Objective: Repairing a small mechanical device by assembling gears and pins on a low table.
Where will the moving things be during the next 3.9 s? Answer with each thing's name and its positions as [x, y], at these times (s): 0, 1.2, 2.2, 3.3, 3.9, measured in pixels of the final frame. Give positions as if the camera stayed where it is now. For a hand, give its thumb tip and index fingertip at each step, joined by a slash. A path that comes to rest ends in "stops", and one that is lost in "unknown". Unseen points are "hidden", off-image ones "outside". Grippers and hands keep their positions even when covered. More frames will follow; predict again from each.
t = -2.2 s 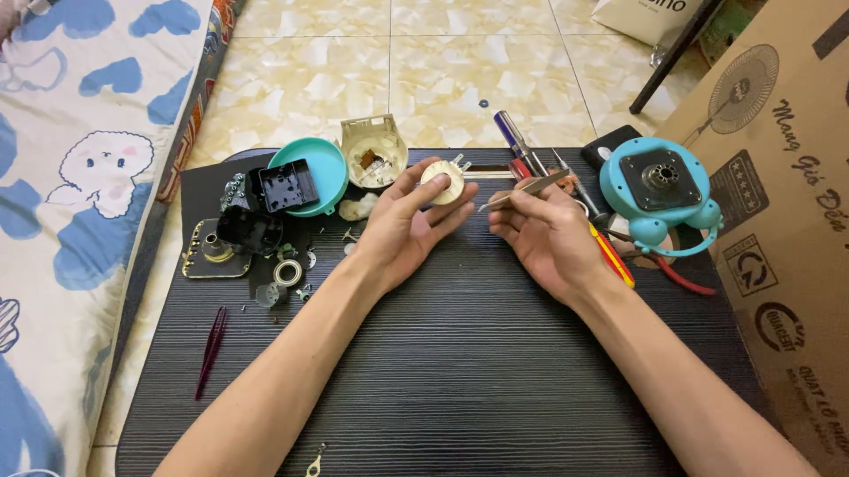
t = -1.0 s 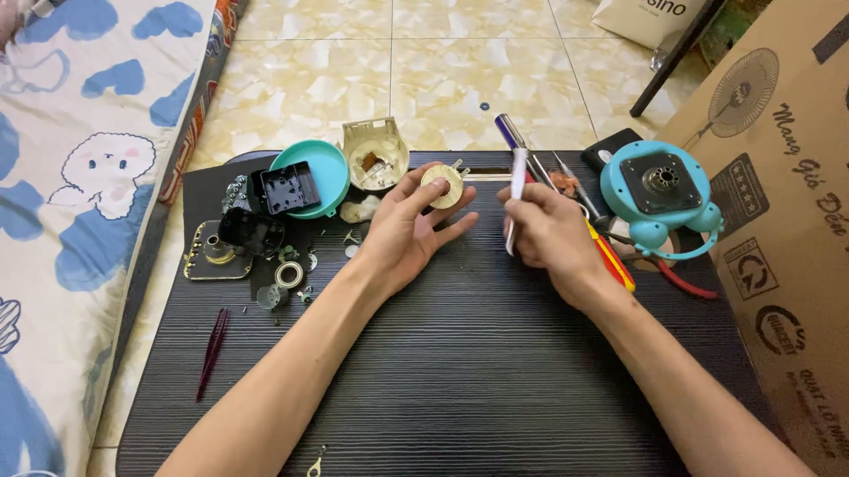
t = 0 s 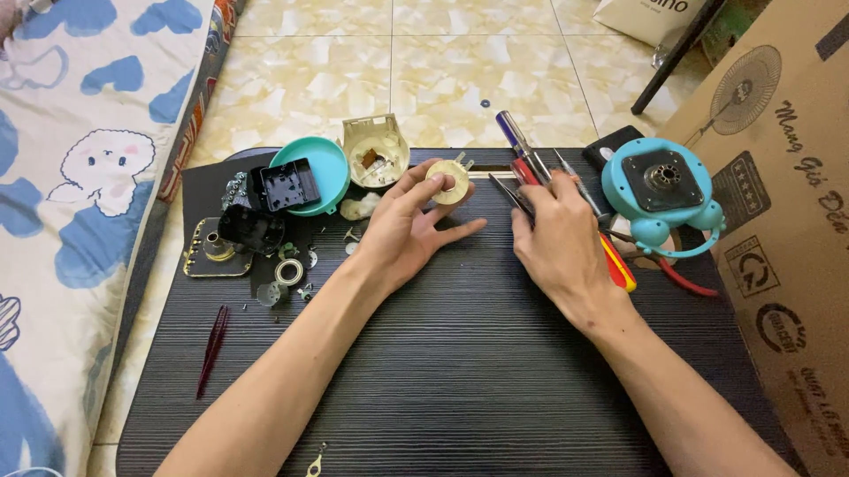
cream round plastic spool with two metal prongs: [447, 182] [449, 186] [454, 197] [452, 191] [444, 175]
metal tweezers: [515, 197] [495, 183] stops
left hand: [437, 175]/[436, 160] [438, 176]/[439, 166] [462, 187]/[461, 172] [458, 216]/[449, 175] [418, 188]/[432, 153]
right hand: [516, 212]/[516, 195] [519, 174]/[514, 173] [514, 170]/[487, 160] [463, 232]/[437, 205] [500, 190]/[486, 185]

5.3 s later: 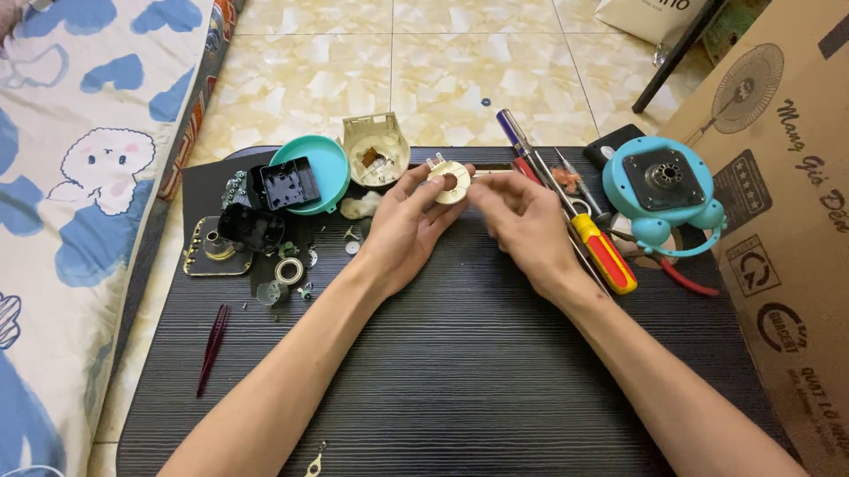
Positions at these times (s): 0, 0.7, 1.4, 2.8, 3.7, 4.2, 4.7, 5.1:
left hand: [437, 174]/[437, 160] [442, 177]/[429, 164] [452, 175]/[434, 158] [450, 187]/[437, 162] [450, 186]/[436, 160] [446, 187]/[442, 157] [443, 187]/[439, 160] [438, 188]/[433, 163]
right hand: [468, 191]/[472, 187] [504, 178]/[497, 183] [489, 189]/[492, 198] [519, 177]/[500, 179] [487, 195]/[484, 194] [525, 184]/[515, 182] [526, 167]/[514, 163] [505, 185]/[491, 184]

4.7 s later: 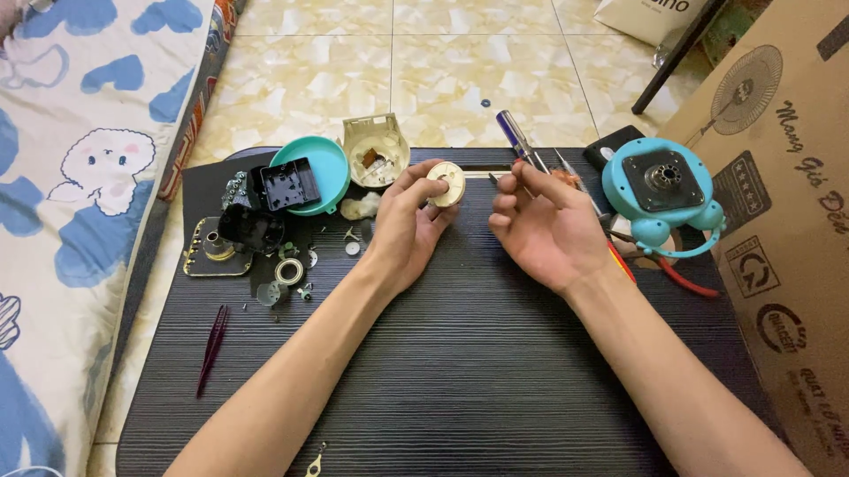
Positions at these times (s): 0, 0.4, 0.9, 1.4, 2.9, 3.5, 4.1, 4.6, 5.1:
cream round plastic spool with two metal prongs: [446, 184] [440, 184] [439, 185] [451, 186] [478, 212] [474, 208] [489, 219] [485, 219] [474, 223]
left hand: [444, 187]/[441, 160] [439, 188]/[434, 163] [440, 185]/[433, 162] [456, 186]/[447, 160] [477, 206]/[483, 186] [476, 207]/[474, 176] [493, 220]/[475, 172] [488, 224]/[467, 174] [479, 230]/[464, 178]
right hand: [527, 167]/[515, 163] [507, 185]/[492, 184] [477, 209]/[468, 208] [498, 193]/[487, 187] [541, 159]/[488, 159] [526, 183]/[515, 178] [494, 188]/[493, 187] [515, 177]/[512, 188] [492, 193]/[490, 199]

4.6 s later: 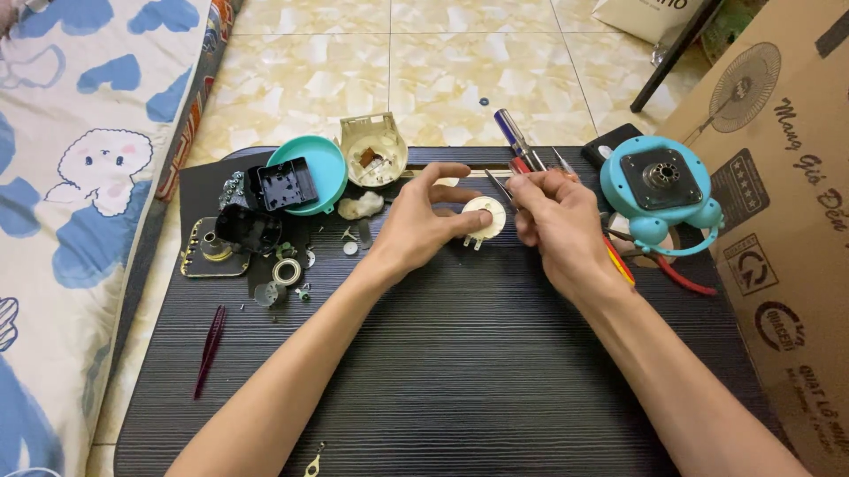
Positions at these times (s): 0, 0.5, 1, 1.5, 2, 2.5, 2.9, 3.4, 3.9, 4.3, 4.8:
cream round plastic spool with two metal prongs: [483, 217] [472, 221] [468, 211] [469, 213] [462, 208] [459, 207] [448, 192] [448, 186] stops
left hand: [486, 222]/[465, 172] [477, 228]/[461, 176] [478, 212]/[473, 190] [477, 227]/[477, 192] [472, 221]/[467, 187] [467, 212]/[462, 186] [452, 192]/[442, 166] [451, 189]/[444, 166] [442, 184]/[438, 165] [441, 178]/[438, 163] [444, 177]/[439, 162]
right hand: [513, 175]/[510, 186] [489, 191]/[488, 197] [495, 176]/[489, 194] [505, 161]/[504, 178] [548, 150]/[529, 160] [523, 161]/[519, 178] [474, 212]/[468, 212] [499, 185]/[491, 184] [515, 177]/[504, 180] [523, 173]/[510, 170] [464, 205]/[461, 203]

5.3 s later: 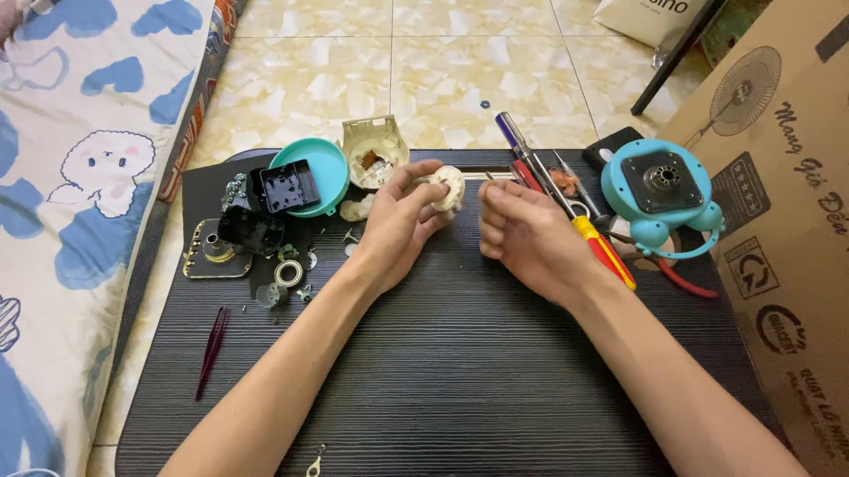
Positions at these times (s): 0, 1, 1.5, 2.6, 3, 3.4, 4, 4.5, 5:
right hand: [491, 188]/[481, 189] [463, 208]/[461, 194] [477, 197]/[472, 194] [475, 190]/[473, 189] [469, 207]/[468, 208] [489, 188]/[484, 188] [477, 187]/[471, 196] [520, 168]/[510, 180] [524, 161]/[519, 171]

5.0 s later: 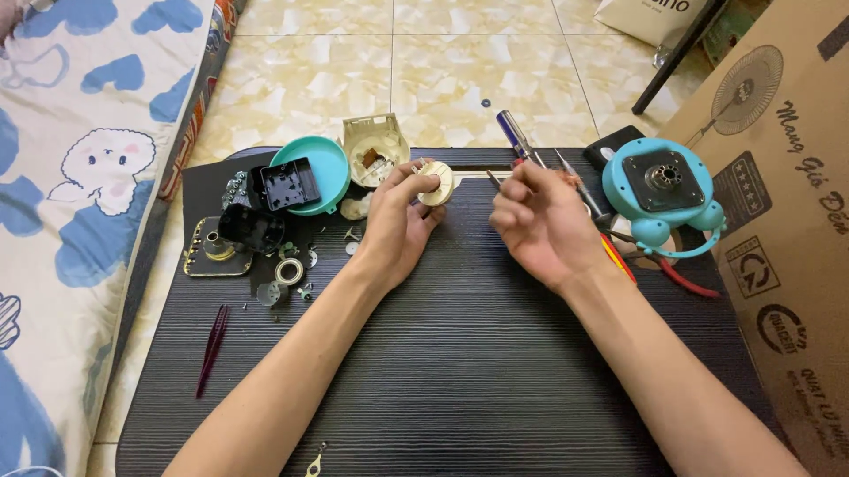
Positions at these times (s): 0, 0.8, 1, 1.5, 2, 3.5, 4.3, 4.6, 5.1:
cream round plastic spool with two metal prongs: [434, 183] [438, 183] [437, 180] [445, 182] [440, 184] [458, 193] stops
left hand: [439, 177]/[431, 159] [442, 176]/[443, 160] [437, 174]/[438, 160] [441, 176]/[446, 156] [440, 180]/[445, 157] [464, 188]/[457, 167] [459, 183]/[455, 160] [457, 185]/[454, 161] [456, 192]/[443, 176]
right hand: [525, 159]/[519, 170] [472, 187]/[468, 186] [491, 180]/[483, 184] [497, 200]/[487, 170] [477, 202]/[487, 197] [492, 175]/[490, 188] [494, 179]/[490, 182] [500, 179]/[490, 179] [478, 206]/[480, 196]

